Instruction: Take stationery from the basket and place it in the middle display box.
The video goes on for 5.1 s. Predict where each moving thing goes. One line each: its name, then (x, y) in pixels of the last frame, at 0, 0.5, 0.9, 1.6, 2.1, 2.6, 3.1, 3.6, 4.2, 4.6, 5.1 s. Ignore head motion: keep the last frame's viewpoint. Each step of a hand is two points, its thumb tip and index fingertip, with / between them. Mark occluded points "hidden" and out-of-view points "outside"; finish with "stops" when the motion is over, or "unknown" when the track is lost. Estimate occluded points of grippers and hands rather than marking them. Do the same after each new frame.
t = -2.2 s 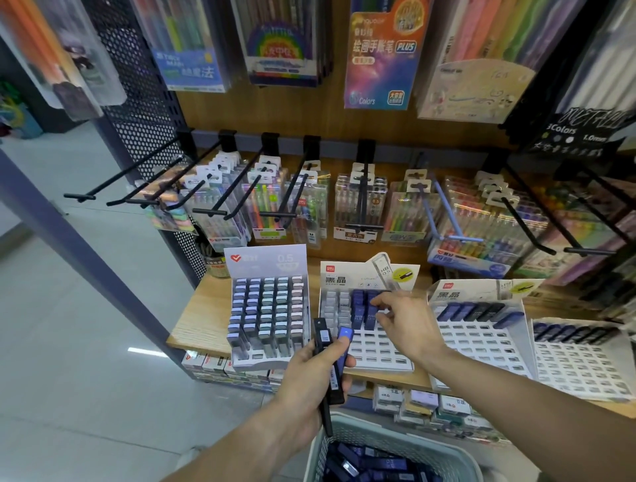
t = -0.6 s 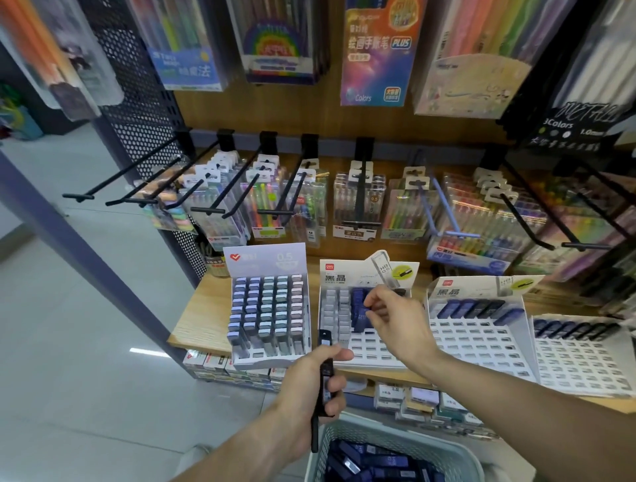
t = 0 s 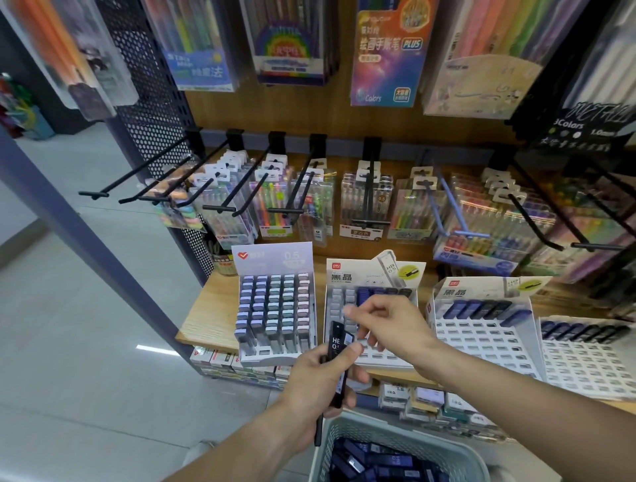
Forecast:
black pencil lead case: (340, 368) (369, 363) (379, 343) (397, 307) (391, 304) stops
black pencil lead case: (333, 348) (356, 347) (360, 342) (354, 355) (358, 346) (376, 354) (400, 342) (402, 329) (405, 304) stops
black pencil lead case: (320, 419) (334, 422) (341, 413) (339, 409) (334, 410) (337, 415) (347, 405) (347, 411) (379, 357) (372, 316) (368, 328)
left hand: (363, 345)/(359, 353) (378, 343)/(382, 361) (380, 335)/(386, 350) (366, 342)/(379, 346) (364, 338)/(376, 338) (391, 358)/(383, 350) (404, 362)/(395, 351) (383, 341)/(390, 345) (361, 334)/(370, 331) (365, 339)/(360, 327) (368, 347)/(361, 335)
right hand: (344, 310)/(355, 320) (383, 332)/(380, 325) (394, 324)/(393, 311) (407, 304)/(405, 298) (402, 301)/(394, 293) (379, 318)/(382, 321) (417, 328)/(414, 312) (417, 310)/(423, 298) (416, 305)/(409, 297) (412, 303)/(404, 294) (422, 307)/(407, 292)

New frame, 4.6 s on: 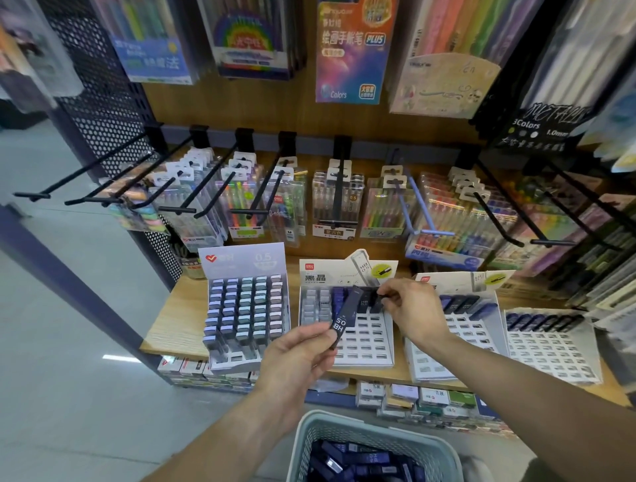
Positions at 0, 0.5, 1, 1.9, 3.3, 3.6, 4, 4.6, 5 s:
black pencil lead case: (345, 316) (343, 329) (343, 342) (370, 307) (373, 322) stops
left hand: (337, 340)/(333, 328) (341, 348)/(334, 336) (347, 336)/(341, 333) (343, 357)/(342, 316) outside outside outside/(340, 461) outside/(341, 472) (348, 480)/(350, 481)
right hand: (385, 301)/(377, 292) (395, 305)/(380, 290) (356, 347)/(355, 349) (380, 303)/(376, 297) outside outside outside/(374, 450) outside/(374, 461) outside/(378, 481)

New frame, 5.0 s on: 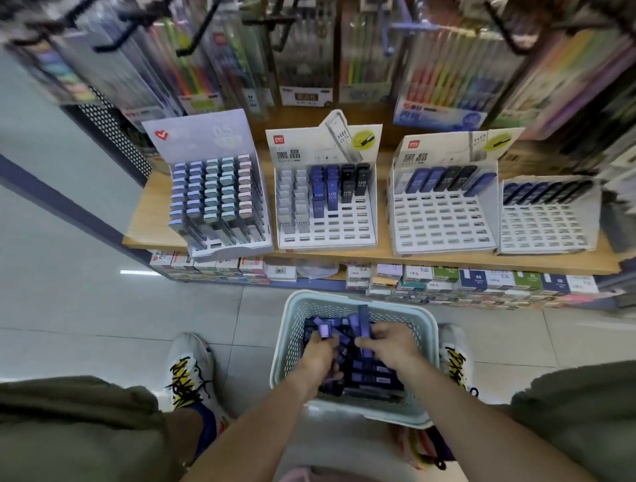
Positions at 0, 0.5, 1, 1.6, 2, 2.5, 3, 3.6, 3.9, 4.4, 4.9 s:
blue pencil lead case: (365, 330) (359, 276) (319, 180) (341, 170) (344, 181) (329, 185) (330, 186) (327, 179) (326, 176) hidden hidden
blue pencil lead case: hidden (341, 281) (299, 191) (283, 213) (296, 221) (294, 215) (297, 218) (314, 216) (330, 202) (318, 199) (312, 196)
blue pencil lead case: (325, 343) (327, 284) (284, 199) (271, 218) (282, 224) (278, 220) (278, 223) (294, 222) (283, 227) (275, 233) (280, 233)
blue pencil lead case: hidden hidden hidden hidden hidden hidden hidden (285, 221) (273, 225) (271, 229) (269, 233)
left hand: (334, 339)/(336, 341) (337, 270)/(379, 279) (324, 179)/(339, 156) (297, 197)/(303, 199) (298, 217)/(311, 217) (296, 215)/(302, 210) (300, 220)/(305, 211) (314, 222)/(319, 213) (301, 222)/(305, 220) (280, 224)/(298, 229) (274, 225)/(299, 227)
right hand: (357, 345)/(360, 339) (342, 294)/(346, 282) (290, 208)/(312, 208) (348, 168)/(349, 138) (348, 173)/(342, 164) (332, 180)/(328, 170) (341, 170)/(330, 160) (309, 191)/(317, 180) (345, 181)/(336, 165) (326, 195)/(321, 187) (319, 192)/(311, 186)

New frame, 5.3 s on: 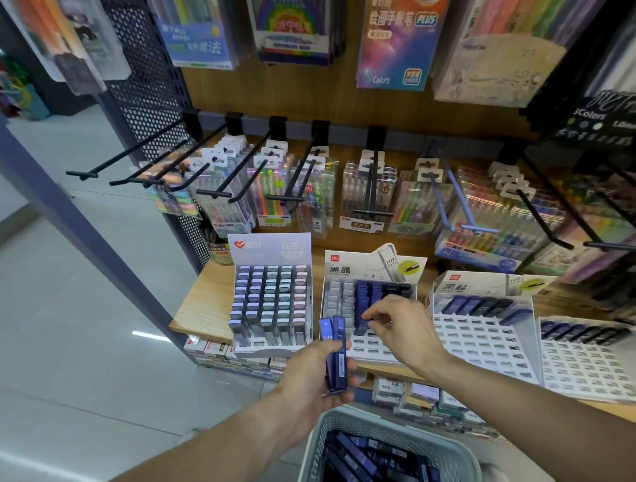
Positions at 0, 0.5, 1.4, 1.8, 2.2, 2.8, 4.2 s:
blue pencil lead case: (340, 353) (358, 349) (379, 320) (378, 323) hidden hidden (372, 320)
blue pencil lead case: (328, 354) (337, 349) (333, 350) (351, 352) (355, 350) (365, 328) (360, 327)
left hand: (340, 345)/(349, 350) (367, 359)/(363, 347) (342, 362)/(339, 348) (355, 368)/(352, 350) (355, 373)/(358, 352) (337, 360)/(345, 306) outside/(353, 472)
right hand: (372, 323)/(363, 316) (365, 328)/(367, 315) (387, 315)/(380, 309) (390, 323)/(377, 310) (361, 330)/(363, 318) (377, 325)/(372, 318) outside

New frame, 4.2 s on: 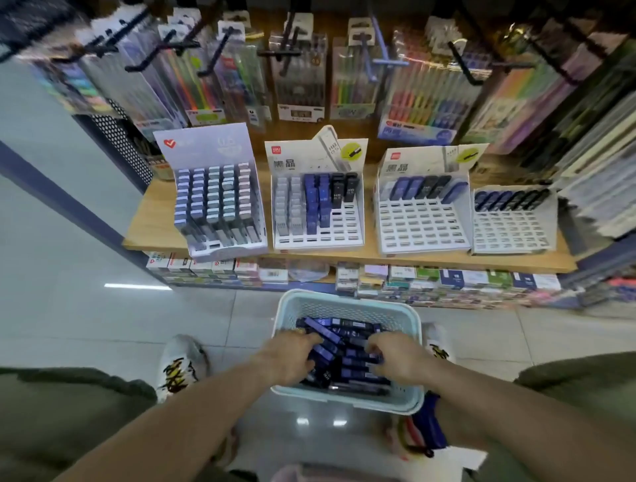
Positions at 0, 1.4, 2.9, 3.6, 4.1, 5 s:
blue pencil lead case: hidden hidden (330, 195) (330, 188) (328, 212) (325, 216)
blue pencil lead case: hidden hidden (308, 200) (281, 219) (287, 230) (299, 232)
blue pencil lead case: hidden hidden (296, 210) (268, 225) (273, 237) (281, 239)
left hand: (312, 359)/(316, 339) (346, 374)/(346, 369) (327, 216)/(335, 207) (297, 234)/(299, 223) (287, 240)/(295, 239) (306, 243)/(308, 239)
right hand: (370, 365)/(368, 348) (365, 374)/(361, 372) (332, 177)/(330, 160) (338, 178)/(341, 164) (335, 208)/(332, 200) (334, 215)/(325, 212)

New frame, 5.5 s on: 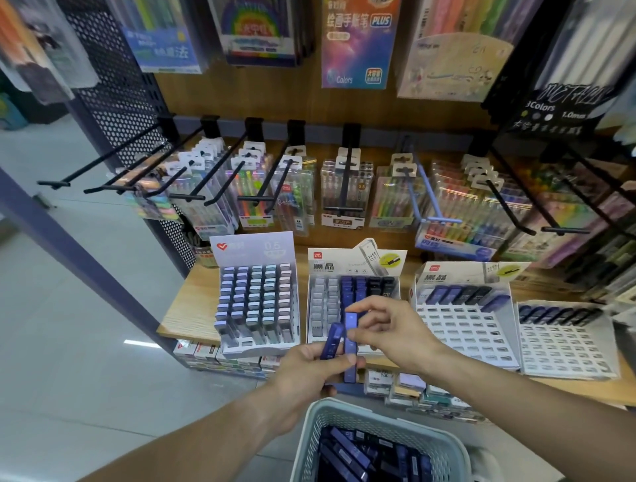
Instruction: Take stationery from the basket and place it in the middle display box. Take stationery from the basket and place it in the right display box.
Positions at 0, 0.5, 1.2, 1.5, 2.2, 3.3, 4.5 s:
blue pencil lead case: (351, 347) (349, 333) (349, 337) (346, 329) (346, 333) (349, 329) (349, 329)
blue pencil lead case: (329, 351) (311, 355) (319, 358) (317, 357) (327, 354) (370, 331) (359, 323)
left hand: (355, 356)/(356, 353) (312, 355)/(329, 356) (321, 359)/(318, 351) (317, 363)/(320, 351) (329, 365)/(322, 349) (314, 359)/(348, 310) (325, 369)/(356, 332)
right hand: (348, 332)/(347, 313) (364, 315)/(361, 306) (354, 325)/(349, 316) (352, 326)/(347, 316) (350, 326)/(342, 315) (380, 328)/(379, 318) (384, 362)/(387, 339)

